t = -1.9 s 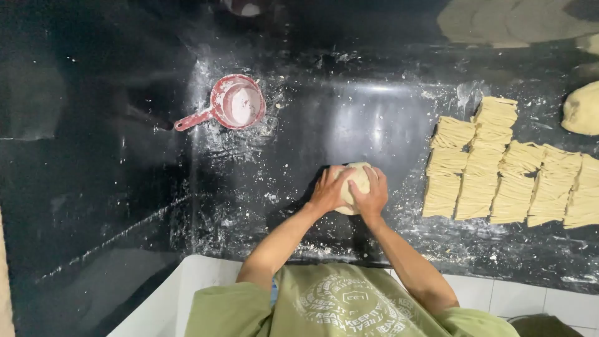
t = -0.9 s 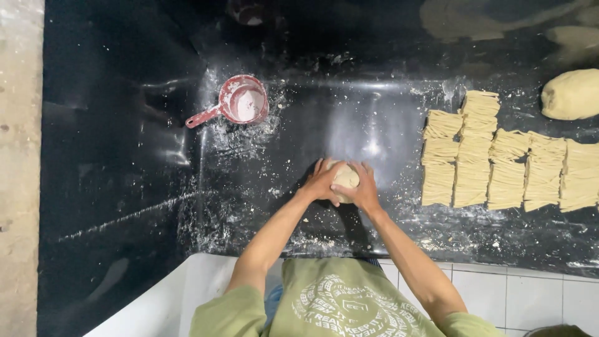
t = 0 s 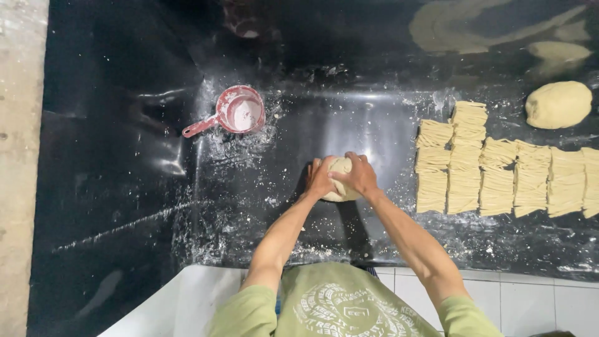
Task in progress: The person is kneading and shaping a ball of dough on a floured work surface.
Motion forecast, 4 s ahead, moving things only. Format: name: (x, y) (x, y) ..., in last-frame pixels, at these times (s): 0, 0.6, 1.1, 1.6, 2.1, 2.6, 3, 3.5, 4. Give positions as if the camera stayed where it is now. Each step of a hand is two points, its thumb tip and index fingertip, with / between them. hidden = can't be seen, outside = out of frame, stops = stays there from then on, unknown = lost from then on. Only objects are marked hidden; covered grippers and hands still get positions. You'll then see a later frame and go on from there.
small pale dough ball: (342, 178) (338, 176) (336, 168) (334, 170) (335, 200) (334, 193) (333, 191) (343, 181) (340, 180)
left hand: (340, 190)/(336, 157) (347, 196)/(338, 162) (348, 176)/(337, 148) (340, 168)/(331, 145) (331, 190)/(330, 182) (328, 174)/(328, 171) (329, 167)/(316, 165) (345, 169)/(337, 158) (335, 161)/(332, 158)
right hand: (327, 175)/(344, 157) (348, 163)/(354, 151) (346, 152)/(348, 146) (347, 147)/(344, 151) (336, 190)/(335, 183) (336, 174)/(338, 171) (336, 171)/(339, 171) (351, 173)/(356, 169) (340, 168)/(351, 160)

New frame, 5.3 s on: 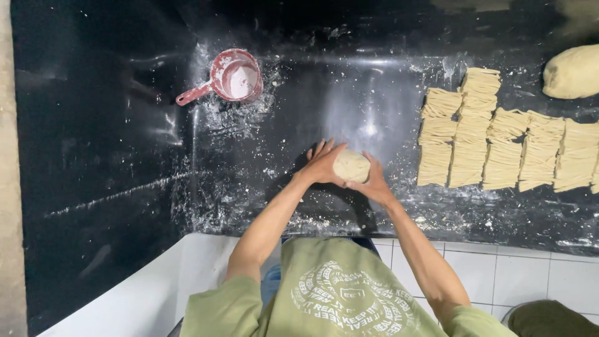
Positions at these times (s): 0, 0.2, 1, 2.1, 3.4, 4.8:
small pale dough ball: (351, 167) (355, 165) (351, 149) (333, 169) (298, 197) (347, 170)
left hand: (348, 189)/(347, 145) (353, 189)/(353, 149) (351, 154)/(346, 127) (330, 194)/(324, 153) (294, 218)/(300, 183) (345, 194)/(340, 152)
right hand: (343, 186)/(364, 153) (347, 185)/(366, 152) (350, 151)/(365, 133) (327, 182)/(340, 152) (298, 222)/(298, 174) (338, 184)/(356, 150)

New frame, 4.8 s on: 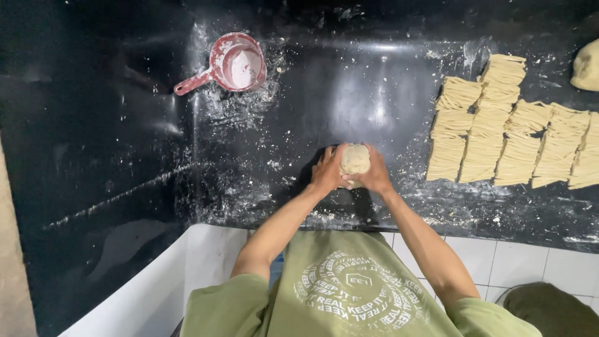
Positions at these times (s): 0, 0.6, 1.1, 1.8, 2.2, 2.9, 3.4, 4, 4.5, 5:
small pale dough ball: (354, 165) (355, 154) (352, 160) (354, 144) (352, 141) (343, 139) (345, 130) (331, 143) (332, 136) (335, 145)
left hand: (351, 189)/(347, 144) (353, 172)/(347, 128) (348, 186)/(351, 138) (352, 162)/(349, 119) (351, 166)/(345, 111) (347, 168)/(351, 118) (349, 150)/(349, 103) (332, 163)/(333, 117) (340, 144)/(331, 114) (334, 170)/(332, 120)
right hand: (344, 180)/(363, 143) (351, 158)/(365, 130) (343, 188)/(358, 142) (349, 161)/(358, 118) (356, 163)/(356, 118) (327, 153)/(352, 112) (331, 130)/(353, 99) (317, 163)/(349, 125) (322, 152)/(348, 116) (328, 169)/(344, 123)

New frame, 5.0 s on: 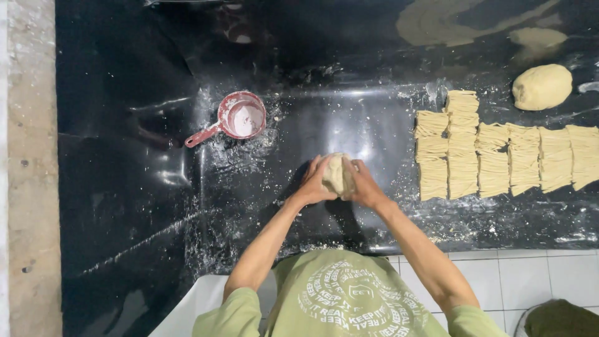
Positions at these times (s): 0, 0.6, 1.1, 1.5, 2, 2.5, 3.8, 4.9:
small pale dough ball: (338, 176) (330, 169) (335, 159) (336, 185) (335, 176) (340, 165) (346, 170) (342, 170)
left hand: (340, 200)/(332, 155) (328, 189)/(327, 149) (334, 179)/(325, 134) (334, 211)/(340, 164) (334, 194)/(338, 156) (339, 191)/(338, 145) (337, 186)/(337, 133) (340, 190)/(339, 152)
right hand: (335, 199)/(344, 156) (324, 187)/(333, 147) (335, 181)/(333, 141) (330, 210)/(342, 163) (335, 194)/(338, 154) (344, 189)/(346, 145) (354, 183)/(354, 143) (341, 189)/(342, 153)

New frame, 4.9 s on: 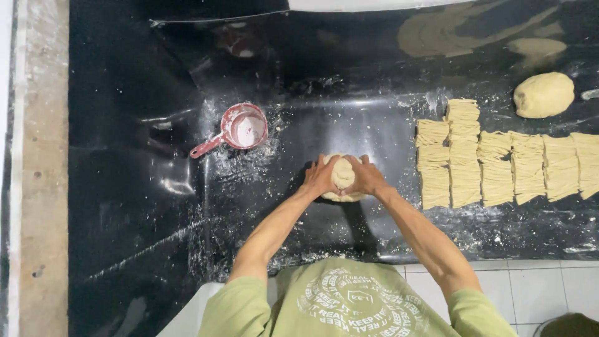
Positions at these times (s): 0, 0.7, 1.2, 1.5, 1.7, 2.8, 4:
small pale dough ball: (343, 178) (339, 199) (340, 193) (345, 180) (339, 184) (340, 186) (343, 180)
left hand: (342, 197)/(341, 160) (334, 214)/(340, 174) (337, 205)/(339, 169) (335, 197)/(340, 153) (331, 210)/(334, 163) (330, 202)/(331, 157) (333, 195)/(336, 162)
right hand: (342, 196)/(344, 161) (336, 211)/(343, 174) (336, 202)/(343, 173) (352, 193)/(360, 157) (341, 215)/(343, 167) (348, 198)/(360, 161) (353, 195)/(348, 163)

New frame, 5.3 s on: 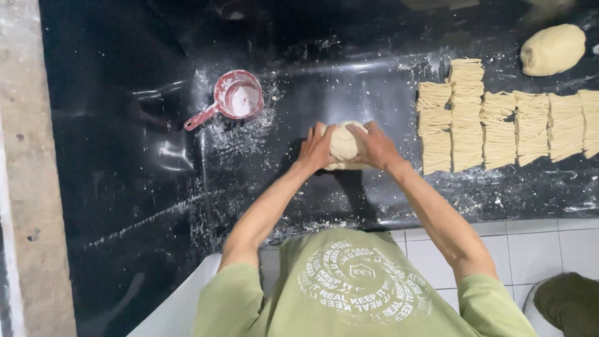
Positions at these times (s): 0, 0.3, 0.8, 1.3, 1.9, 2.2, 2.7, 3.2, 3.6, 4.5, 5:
small pale dough ball: (345, 146) (338, 173) (339, 168) (342, 155) (347, 165) (347, 163) (351, 153) (364, 146) (360, 130) (352, 88) (360, 134)
left hand: (337, 161)/(336, 129) (329, 189)/(334, 146) (333, 180)/(335, 147) (339, 165)/(333, 131) (336, 188)/(340, 144) (338, 183)/(338, 145) (348, 168)/(345, 132) (375, 146)/(370, 136) (385, 120)/(380, 109) (374, 59)/(371, 64) (383, 170)/(384, 155)
right hand: (353, 162)/(348, 126) (340, 193)/(345, 141) (335, 179)/(342, 146) (349, 167)/(343, 132) (357, 189)/(348, 144) (358, 180)/(349, 143) (358, 169)/(352, 131) (378, 139)/(380, 130) (383, 122)/(379, 114) (360, 93)/(364, 82) (388, 126)/(388, 119)

